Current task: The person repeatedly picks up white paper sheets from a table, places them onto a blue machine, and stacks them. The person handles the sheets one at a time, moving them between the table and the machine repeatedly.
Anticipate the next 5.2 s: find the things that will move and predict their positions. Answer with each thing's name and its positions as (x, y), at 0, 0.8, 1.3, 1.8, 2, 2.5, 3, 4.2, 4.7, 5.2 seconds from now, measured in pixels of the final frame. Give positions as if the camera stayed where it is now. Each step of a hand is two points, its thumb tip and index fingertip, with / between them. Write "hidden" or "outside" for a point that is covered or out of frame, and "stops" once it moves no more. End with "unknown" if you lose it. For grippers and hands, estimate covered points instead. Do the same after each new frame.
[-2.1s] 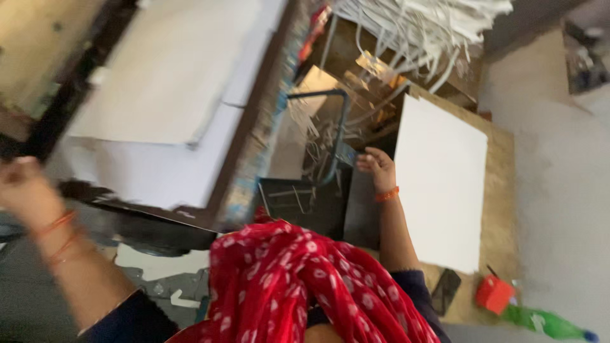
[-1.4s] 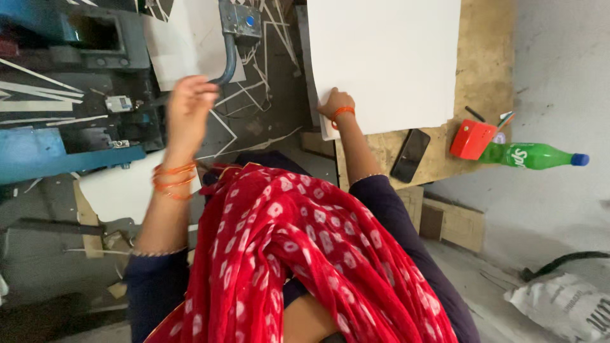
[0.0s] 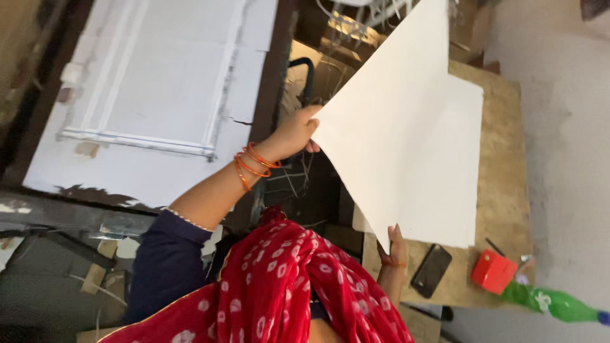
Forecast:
white paper sheet: (391, 119) (124, 46) (132, 77) (132, 77) (132, 77) (132, 77) (132, 77) hidden hidden hidden
white paper sheet: (456, 181) (456, 181) (456, 181) (415, 177) (414, 189) (415, 188) (397, 157) (177, 53) (147, 74) (147, 74)
white paper sheet: hidden hidden hidden hidden hidden hidden hidden (411, 142) (411, 142) (415, 193)
left hand: (315, 122)/(326, 111) (76, 112)/(65, 118) unknown
right hand: (391, 222)/(392, 212) (244, 126)/(250, 117) (343, 160)/(355, 160) (352, 203)/(362, 203) (351, 207)/(362, 205) (348, 200)/(362, 199) (399, 242)/(407, 241) (254, 117)/(259, 109) (354, 177)/(374, 180) (355, 209)/(365, 208)

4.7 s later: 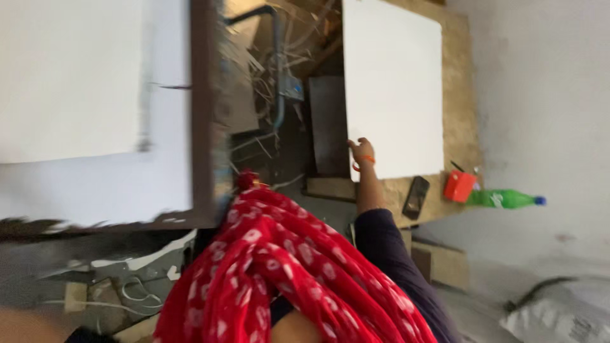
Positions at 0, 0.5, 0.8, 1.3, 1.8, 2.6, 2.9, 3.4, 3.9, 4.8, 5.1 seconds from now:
white paper sheet: (394, 91) (396, 136) (400, 145) (405, 114) (384, 96) outside (127, 10) (87, 47) hidden hidden hidden
white paper sheet: hidden hidden hidden hidden hidden (397, 88) (397, 88) (397, 88) (395, 125) (400, 141) (398, 139)
right hand: (340, 131)/(357, 131) (342, 162)/(350, 158) (340, 164)/(348, 163) (358, 157)/(362, 154) (382, 177)/(380, 177) (291, 67)/(288, 44) (245, 97)/(244, 80) (343, 121)/(344, 121) (342, 159)/(351, 152) stops

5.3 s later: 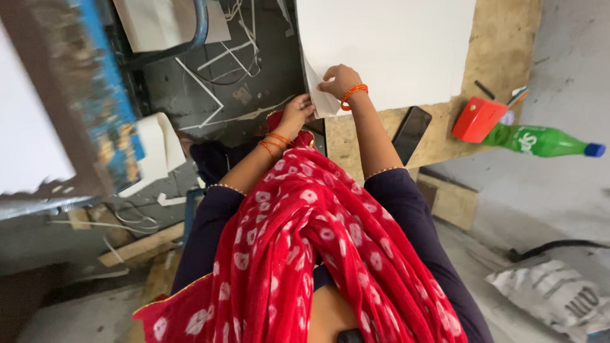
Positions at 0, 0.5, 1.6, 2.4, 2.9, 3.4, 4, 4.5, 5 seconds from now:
white paper sheet: (383, 43) (384, 37) outside outside outside hidden outside outside outside
thin stack of white paper sheets: hidden hidden hidden hidden outside outside outside outside (384, 4)
left hand: (325, 93)/(327, 79) (328, 91)/(331, 78) (283, 75)/(284, 63) (225, 47)/(224, 24) outside outside outside unknown
right hand: (305, 87)/(316, 76) (309, 86)/(321, 78) (378, 90)/(381, 86) (358, 93)/(363, 79) (381, 52)/(387, 24) outside outside outside (311, 58)/(321, 51)

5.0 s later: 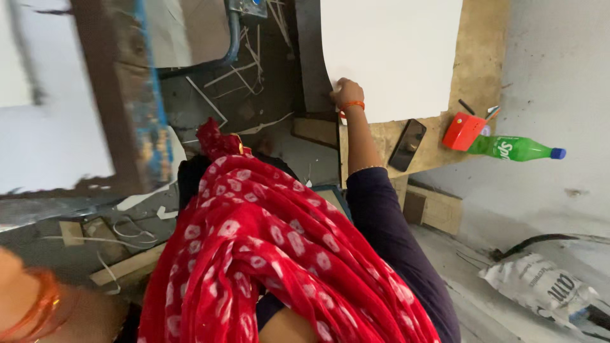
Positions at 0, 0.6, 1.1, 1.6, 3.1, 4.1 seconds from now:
thin stack of white paper sheets: (389, 50) (396, 52) (402, 43) (401, 44) (395, 10) (377, 1)
left hand: (52, 195)/(7, 171) (315, 117)/(316, 103) (343, 99)/(337, 87) (350, 87)/(351, 85) (325, 90)/(325, 67) (308, 89)/(302, 70)
right hand: (328, 88)/(336, 83) (325, 71)/(337, 66) (334, 62)/(342, 71) (328, 68)/(345, 73) (411, 74)/(420, 70) (417, 85)/(427, 82)

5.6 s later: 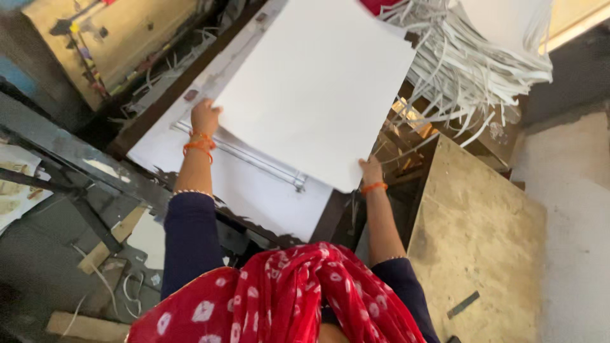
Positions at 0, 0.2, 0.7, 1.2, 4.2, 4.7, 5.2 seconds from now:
thin stack of white paper sheets: (319, 86) (302, 97) (279, 95) (275, 81) (282, 102) hidden hidden
left hand: (231, 101)/(223, 96) (212, 115)/(199, 112) (191, 115)/(179, 121) (176, 110)/(151, 98) unknown
right hand: (361, 151)/(362, 146) (340, 153)/(341, 148) (324, 152)/(331, 153) (340, 83)/(337, 92) (316, 192)/(316, 188) (319, 241)/(320, 239) (307, 266)/(315, 265)

